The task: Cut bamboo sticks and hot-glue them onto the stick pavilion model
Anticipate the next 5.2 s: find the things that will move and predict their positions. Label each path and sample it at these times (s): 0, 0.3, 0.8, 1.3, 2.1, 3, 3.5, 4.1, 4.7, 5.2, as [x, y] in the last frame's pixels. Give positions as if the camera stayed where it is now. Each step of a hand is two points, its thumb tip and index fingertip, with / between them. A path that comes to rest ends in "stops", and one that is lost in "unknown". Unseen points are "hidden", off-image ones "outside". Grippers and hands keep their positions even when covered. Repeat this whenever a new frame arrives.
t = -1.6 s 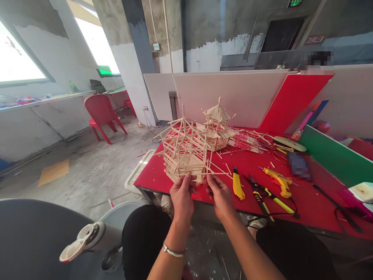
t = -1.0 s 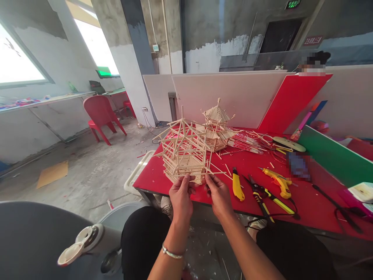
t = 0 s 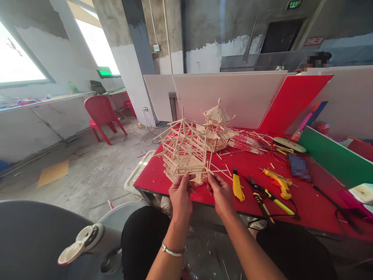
thin bamboo stick: [199, 173] [200, 173] [200, 173] [200, 173] [200, 172] [200, 173] [200, 172] [222, 189] [226, 188] [229, 184]
yellow and black cutting pliers: [265, 196] [265, 196] [265, 196] [265, 196] [265, 196] [265, 196] [265, 196] [265, 196] [261, 186] [278, 186]
left hand: [190, 174]/[190, 176] [190, 174]/[190, 176] [184, 173]/[185, 174] [184, 173]/[185, 175] [181, 173]/[183, 175] [182, 173]/[183, 175] [182, 176]/[186, 183] [219, 194]/[223, 193] [224, 192]/[225, 193] [229, 189]/[228, 188]
right hand: [208, 173]/[206, 176] [209, 173]/[206, 177] [209, 173]/[207, 176] [210, 173]/[207, 176] [209, 173]/[206, 177] [210, 173]/[207, 176] [210, 174]/[207, 178] [222, 192]/[218, 197] [246, 192]/[256, 185] [273, 179]/[271, 182]

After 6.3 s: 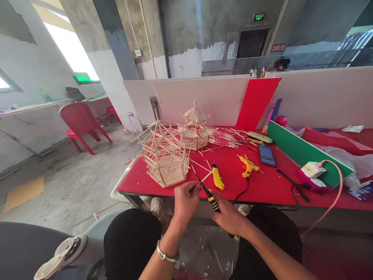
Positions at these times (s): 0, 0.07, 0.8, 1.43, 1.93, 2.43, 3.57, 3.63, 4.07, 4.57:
thin bamboo stick: [200, 182] [200, 182] [211, 184] [201, 185] [190, 186] [172, 187] [192, 179] [195, 182] [233, 185] [235, 179]
short bamboo stick piece: hidden hidden hidden hidden [212, 171] [188, 181] hidden hidden hidden hidden
yellow and black cutting pliers: [211, 198] [211, 199] [217, 200] [224, 190] [212, 161] stops
yellow hot glue gun: [249, 165] [249, 165] [249, 165] [249, 165] [249, 165] [249, 165] [249, 165] [249, 165] [245, 162] [292, 160]
left hand: [200, 185]/[203, 188] [199, 185]/[204, 190] [208, 188]/[204, 199] [206, 183]/[208, 185] [191, 187]/[192, 186] [175, 188]/[174, 184] [186, 179]/[186, 179] [194, 180]/[194, 181] [240, 184]/[236, 188] [236, 176]/[237, 180]
right hand: [215, 213]/[206, 192] [215, 214]/[206, 192] [222, 219]/[212, 195] [227, 207]/[223, 200] [211, 173]/[212, 171] [189, 186]/[190, 189] [245, 163]/[257, 172] [242, 165]/[253, 171] [248, 164]/[254, 172] [280, 172]/[284, 171]

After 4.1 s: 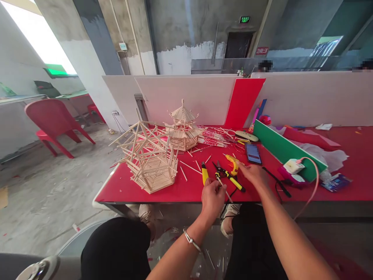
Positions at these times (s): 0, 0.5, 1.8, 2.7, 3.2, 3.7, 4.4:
thin bamboo stick: [223, 187] [225, 180] [156, 176] stops
yellow hot glue gun: [234, 163] [277, 160] [206, 165] [202, 170] stops
left hand: [229, 186]/[226, 190] [226, 176]/[227, 180] [153, 176]/[155, 178] stops
right hand: [237, 164]/[243, 171] [267, 171]/[270, 170] [202, 178]/[207, 174] [196, 180]/[203, 179] [197, 181]/[202, 180] [198, 183]/[203, 181] [198, 184]/[204, 180]

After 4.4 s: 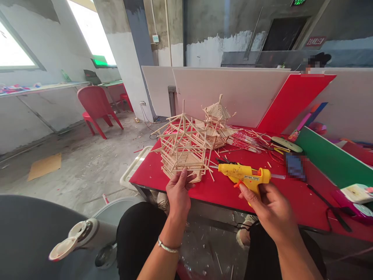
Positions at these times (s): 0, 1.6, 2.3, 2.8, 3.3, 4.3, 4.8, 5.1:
thin bamboo stick: [191, 169] [215, 189] [226, 192] [223, 181] [231, 166] [232, 170] [225, 202] [223, 218]
yellow hot glue gun: [245, 175] hidden [288, 187] stops
red and yellow handled scissors: [278, 149] [278, 149] [278, 149] [278, 149] [275, 145] hidden [247, 215] [245, 229]
left hand: [188, 170]/[187, 171] [215, 189]/[215, 189] [229, 199]/[225, 193] [227, 188]/[224, 188] [235, 168]/[229, 171] [234, 171]/[232, 172] [233, 203]/[233, 210] [229, 217]/[229, 227]

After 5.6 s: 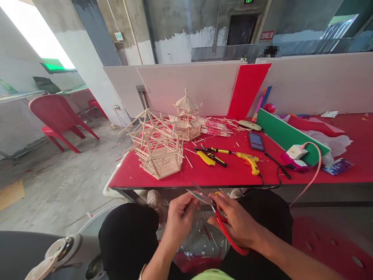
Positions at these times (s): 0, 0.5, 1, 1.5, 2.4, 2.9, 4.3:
thin bamboo stick: [195, 201] [203, 214] [206, 210] [201, 206] [201, 201] [186, 187] [168, 162]
red and yellow handled scissors: [216, 208] [222, 227] [225, 222] [221, 214] [218, 210] [217, 146] [204, 136]
left hand: [199, 199]/[203, 207] [207, 213]/[207, 229] [208, 208]/[211, 219] [203, 201]/[206, 216] [201, 197]/[206, 205] [190, 177]/[191, 181] [161, 162]/[160, 165]
right hand: [210, 218]/[207, 201] [222, 235]/[213, 218] [226, 234]/[212, 214] [227, 231]/[210, 206] [218, 221]/[207, 208] [218, 153]/[219, 146] [172, 162]/[173, 166]

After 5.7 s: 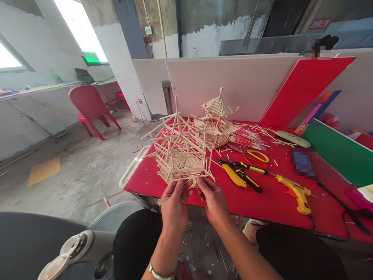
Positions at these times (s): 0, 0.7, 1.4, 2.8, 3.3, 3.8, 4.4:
yellow hot glue gun: [296, 191] [296, 191] [296, 191] [299, 189] [226, 184] [202, 171] [196, 171]
left hand: [184, 180]/[181, 180] [184, 180]/[182, 180] [185, 181]/[183, 180] [191, 177]/[190, 178] [190, 180]/[189, 179] [189, 181]/[190, 181] [188, 182]/[189, 182]
right hand: [198, 179]/[197, 183] [199, 178]/[198, 184] [199, 178]/[198, 184] [300, 194]/[310, 194] [218, 196]/[230, 184] [206, 180]/[212, 174] [204, 180]/[209, 175]

